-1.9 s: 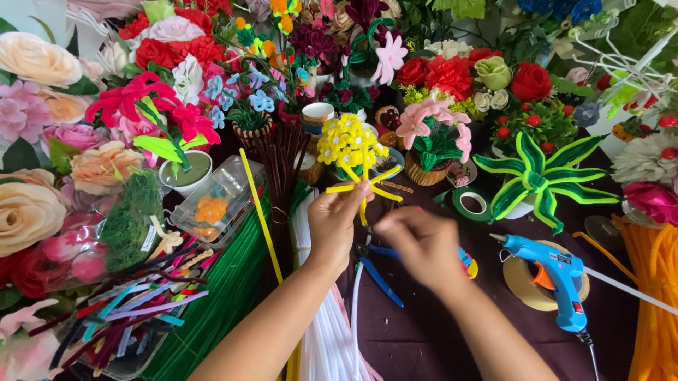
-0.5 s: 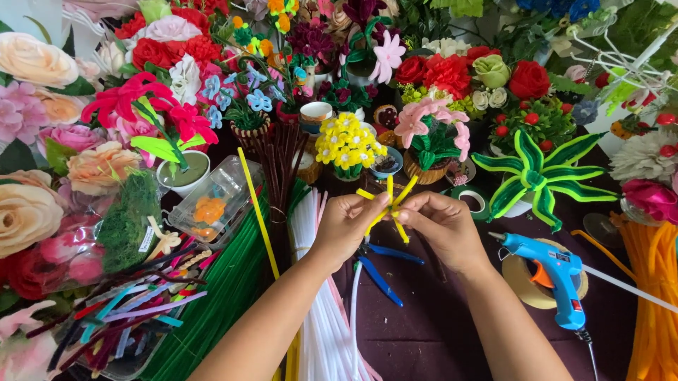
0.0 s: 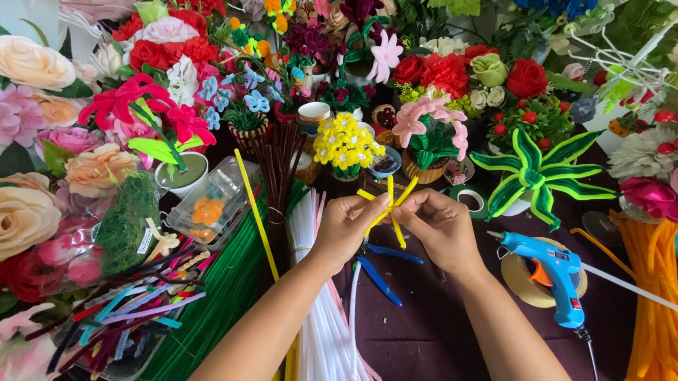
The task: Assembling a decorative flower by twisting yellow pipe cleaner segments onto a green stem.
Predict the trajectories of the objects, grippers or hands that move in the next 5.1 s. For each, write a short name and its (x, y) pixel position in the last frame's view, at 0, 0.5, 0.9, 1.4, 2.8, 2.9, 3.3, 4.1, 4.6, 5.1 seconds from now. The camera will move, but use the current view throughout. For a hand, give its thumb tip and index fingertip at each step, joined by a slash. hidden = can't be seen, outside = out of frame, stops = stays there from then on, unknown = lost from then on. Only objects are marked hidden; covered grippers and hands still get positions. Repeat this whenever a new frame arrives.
yellow pipe cleaner flower with green stem: (390, 207) (392, 203) (385, 199) (390, 203) (397, 207) (394, 205) (392, 201) (378, 194) (381, 196) (384, 206)
left hand: (393, 199)/(398, 207) (392, 208)/(395, 208) (387, 204)/(390, 204) (393, 210)/(397, 210) (397, 212)/(394, 212) (393, 208)/(393, 211) (389, 207)/(393, 207) (382, 199)/(383, 194) (383, 197)/(386, 197) (387, 207)/(387, 207)
right hand: (392, 213)/(399, 211) (399, 202)/(400, 199) (392, 209)/(396, 204) (396, 204)/(400, 212) (408, 208)/(403, 213) (404, 205)/(396, 208) (402, 199)/(399, 206) (402, 205)/(395, 196) (383, 222)/(375, 218) (387, 229)/(382, 225)

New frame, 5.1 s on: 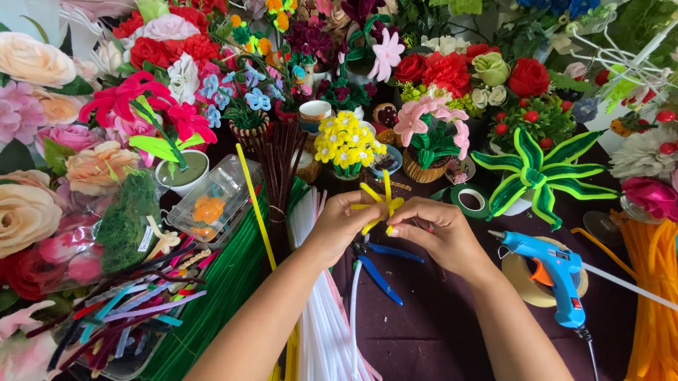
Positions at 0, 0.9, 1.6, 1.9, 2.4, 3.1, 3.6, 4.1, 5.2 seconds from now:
left hand: (389, 207)/(388, 206) (389, 199)/(394, 194) (393, 204)/(395, 196) (398, 207)/(397, 201) (397, 207)/(394, 203) (388, 209)/(386, 209) (402, 206)/(399, 200) (392, 203)/(388, 198) (384, 198)/(387, 196)
right hand: (388, 228)/(384, 224) (391, 209)/(396, 208) (394, 205)/(403, 211) (397, 205)/(398, 207) (400, 207)/(399, 213) (403, 213)/(396, 213) (402, 205)/(404, 206) (403, 196)/(398, 210) (387, 222)/(380, 220)

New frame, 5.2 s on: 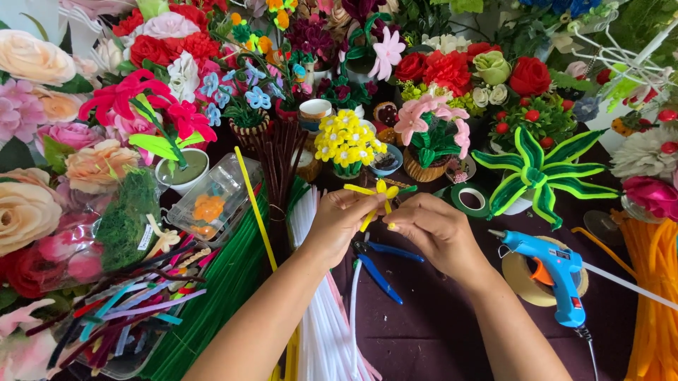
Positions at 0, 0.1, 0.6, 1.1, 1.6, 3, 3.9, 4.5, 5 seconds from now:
yellow pipe cleaner flower with green stem: (382, 196) (383, 196) (384, 199) (386, 202) (383, 206) (389, 212) (390, 202) (390, 201) (382, 192)
left hand: (385, 197)/(387, 195) (383, 197)/(387, 193) (382, 194)/(385, 192) (390, 204)/(392, 197) (388, 208)/(390, 203) (396, 218)/(396, 210) (402, 205)/(399, 203) (394, 205)/(395, 196) (384, 199)/(385, 192)
right hand: (387, 221)/(380, 219) (389, 222)/(381, 218) (388, 215)/(386, 214) (392, 215)/(394, 216) (390, 219)/(391, 221) (402, 210)/(403, 217) (394, 204)/(412, 222) (407, 193)/(406, 192) (412, 194)/(409, 186)

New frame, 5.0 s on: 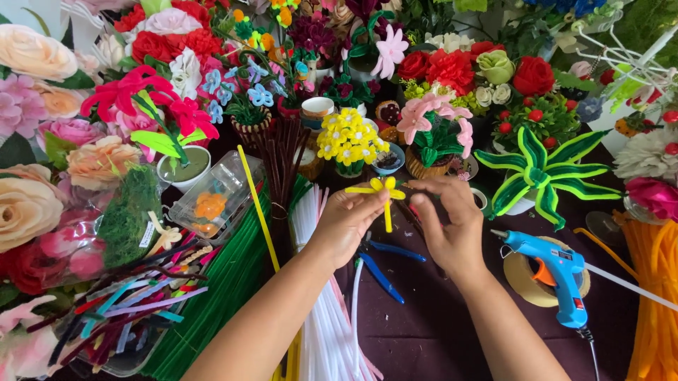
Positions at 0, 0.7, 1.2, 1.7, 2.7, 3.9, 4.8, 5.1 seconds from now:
yellow pipe cleaner flower with green stem: (385, 192) (394, 206) (395, 207) (395, 207) (398, 207) (396, 211) (392, 202) (390, 223)
left hand: (387, 198)/(388, 191) (394, 210)/(398, 196) (401, 210)/(399, 200) (399, 208)/(400, 204) (399, 210)/(402, 201) (400, 218)/(400, 208) (393, 206)/(398, 198) (400, 231)/(403, 217)
right hand: (416, 194)/(413, 186) (403, 204)/(400, 202) (404, 204)/(401, 205) (407, 206)/(402, 211) (406, 203)/(422, 224) (409, 211)/(409, 211) (406, 204)/(403, 199) (406, 213)/(398, 216)

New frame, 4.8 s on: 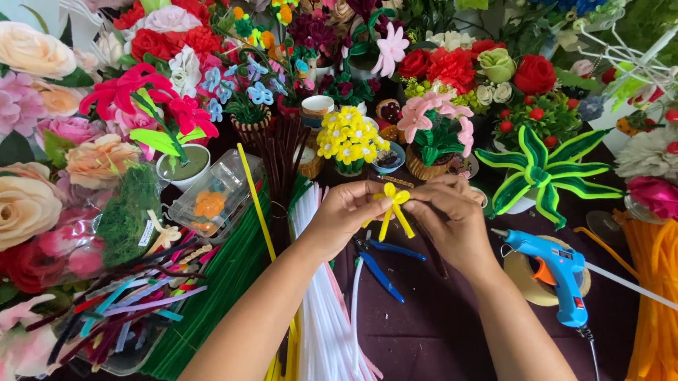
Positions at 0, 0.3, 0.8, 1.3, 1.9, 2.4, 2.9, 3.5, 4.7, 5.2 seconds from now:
yellow pipe cleaner flower with green stem: (393, 201) (391, 221) (390, 197) (390, 203) (398, 208) (400, 206) (398, 201) (400, 203) (397, 199) (397, 209)
left hand: (394, 205)/(399, 197) (401, 229)/(403, 216) (390, 197)/(385, 203) (394, 199)/(392, 204) (401, 198)/(407, 198) (399, 199)/(406, 196) (401, 202)/(408, 198) (404, 208)/(406, 196) (397, 204)/(398, 194) (395, 212)/(399, 207)
right hand: (406, 203)/(404, 198) (406, 211)/(399, 214) (410, 197)/(408, 168) (410, 218)/(398, 212) (409, 221)/(405, 224) (404, 218)/(406, 217) (407, 212)/(408, 208) (402, 206)/(407, 212) (415, 198)/(405, 199) (412, 216)/(406, 217)

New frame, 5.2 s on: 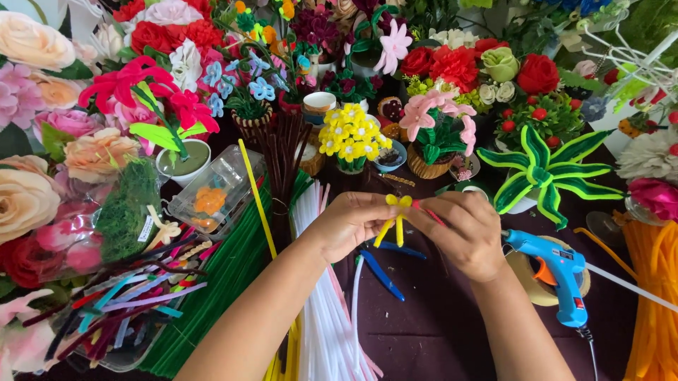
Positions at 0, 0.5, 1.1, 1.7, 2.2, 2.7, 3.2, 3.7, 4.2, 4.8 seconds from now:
yellow pipe cleaner flower with green stem: (398, 207) (401, 212) (399, 197) (401, 201) (397, 206) (397, 215) (397, 198) (394, 201) (382, 183) (392, 196)
left hand: (396, 210)/(399, 205) (397, 213)/(403, 209) (407, 200)/(406, 188) (407, 202)/(406, 192) (400, 214)/(400, 204) (400, 223)/(406, 210) (398, 205)/(398, 193) (400, 210)/(397, 205) (388, 185)/(383, 179) (391, 197)/(392, 193)
right hand: (414, 215)/(407, 216) (420, 215)/(409, 219) (404, 202)/(404, 210) (410, 197)/(402, 208) (405, 202)/(405, 213) (407, 202)/(397, 203) (427, 188)/(417, 185) (411, 195)/(408, 203) (387, 210)/(387, 211) (420, 206)/(398, 195)

